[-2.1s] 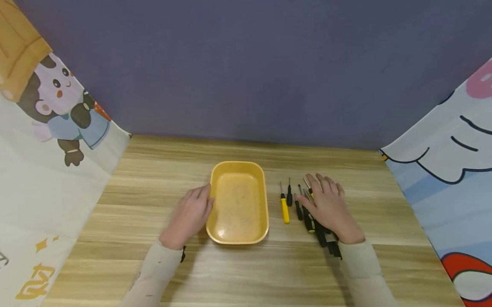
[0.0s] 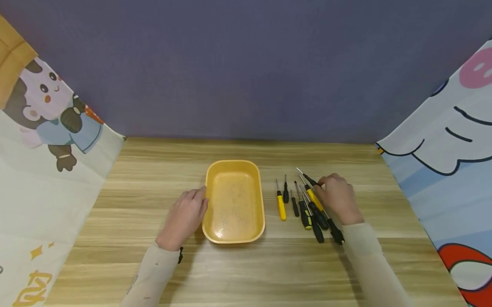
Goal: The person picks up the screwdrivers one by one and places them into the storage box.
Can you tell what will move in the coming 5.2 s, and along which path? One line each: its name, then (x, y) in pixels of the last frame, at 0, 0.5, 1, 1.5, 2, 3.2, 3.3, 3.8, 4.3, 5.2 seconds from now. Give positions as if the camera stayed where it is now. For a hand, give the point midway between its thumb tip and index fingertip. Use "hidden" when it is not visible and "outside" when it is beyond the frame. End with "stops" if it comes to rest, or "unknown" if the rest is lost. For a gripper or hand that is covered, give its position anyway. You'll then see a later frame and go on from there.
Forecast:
small black screwdriver: (309, 178) (283, 174) (246, 169) (225, 181) (220, 187) (222, 192) stops
right hand: (320, 188) (294, 182) (256, 177) (234, 186) (226, 199) (259, 192) (268, 195) (311, 206) (321, 225) (324, 217)

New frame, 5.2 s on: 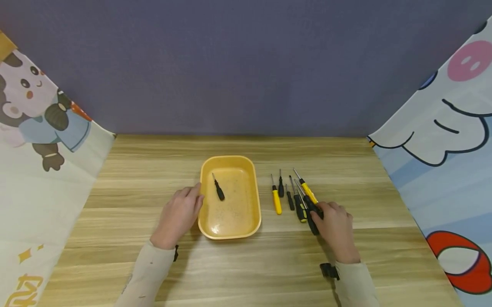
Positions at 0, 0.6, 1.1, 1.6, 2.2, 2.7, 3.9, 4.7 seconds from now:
dark green-black screwdriver: (311, 206) (311, 205) (304, 194) (265, 174) (234, 173) (224, 183) (226, 191) (226, 191)
right hand: (318, 211) (318, 210) (311, 200) (274, 182) (243, 182) (231, 189) (238, 189) (274, 191)

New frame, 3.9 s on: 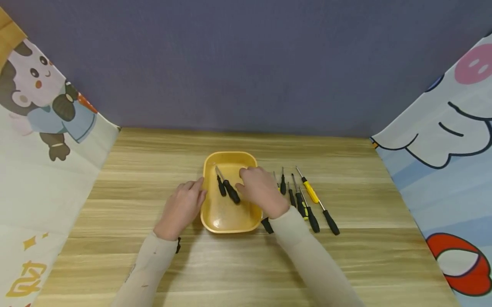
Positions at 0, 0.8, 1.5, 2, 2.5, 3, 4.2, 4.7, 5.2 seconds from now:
yellow screwdriver: (277, 185) (277, 185) (277, 192) (277, 191) (277, 191) (278, 186) (228, 167) (219, 179) (213, 188)
right hand: (241, 185) (277, 189) (281, 197) (279, 196) (280, 197) (282, 192) (235, 173) (219, 185) (220, 184)

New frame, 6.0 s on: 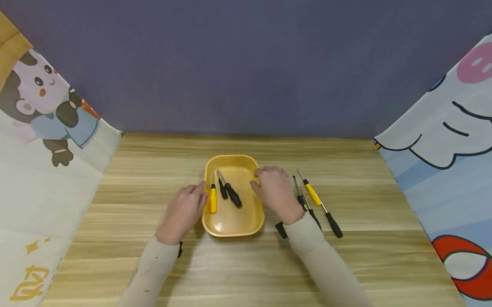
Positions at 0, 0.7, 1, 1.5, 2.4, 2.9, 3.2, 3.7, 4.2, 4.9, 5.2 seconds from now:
yellow screwdriver: (310, 189) (310, 189) (312, 175) (313, 175) (313, 173) (301, 164) (287, 160) (256, 157) (235, 167) (222, 180) (223, 189)
right hand: (255, 181) (310, 177) (319, 180) (317, 183) (319, 183) (306, 172) (292, 167) (262, 166) (240, 176) (226, 187) (225, 187)

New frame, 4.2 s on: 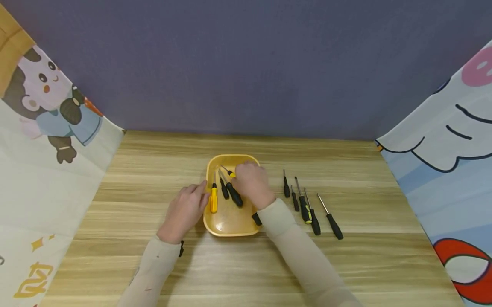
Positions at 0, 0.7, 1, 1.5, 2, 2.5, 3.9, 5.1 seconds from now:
yellow screwdriver: (233, 175) (220, 187) (221, 196) stops
right hand: (239, 183) (224, 193) (223, 193) (226, 186) (242, 184) (272, 186) (302, 200) (307, 210)

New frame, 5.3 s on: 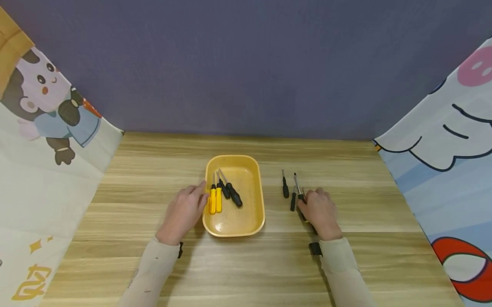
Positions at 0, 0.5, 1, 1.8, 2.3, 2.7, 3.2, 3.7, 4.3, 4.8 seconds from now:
black screwdriver with lime accents: (301, 198) (289, 186) (256, 171) (224, 188) (222, 189) stops
right hand: (307, 207) (295, 195) (260, 180) (226, 192) (223, 190) (229, 190) (253, 187) (294, 195) (317, 215) (315, 219)

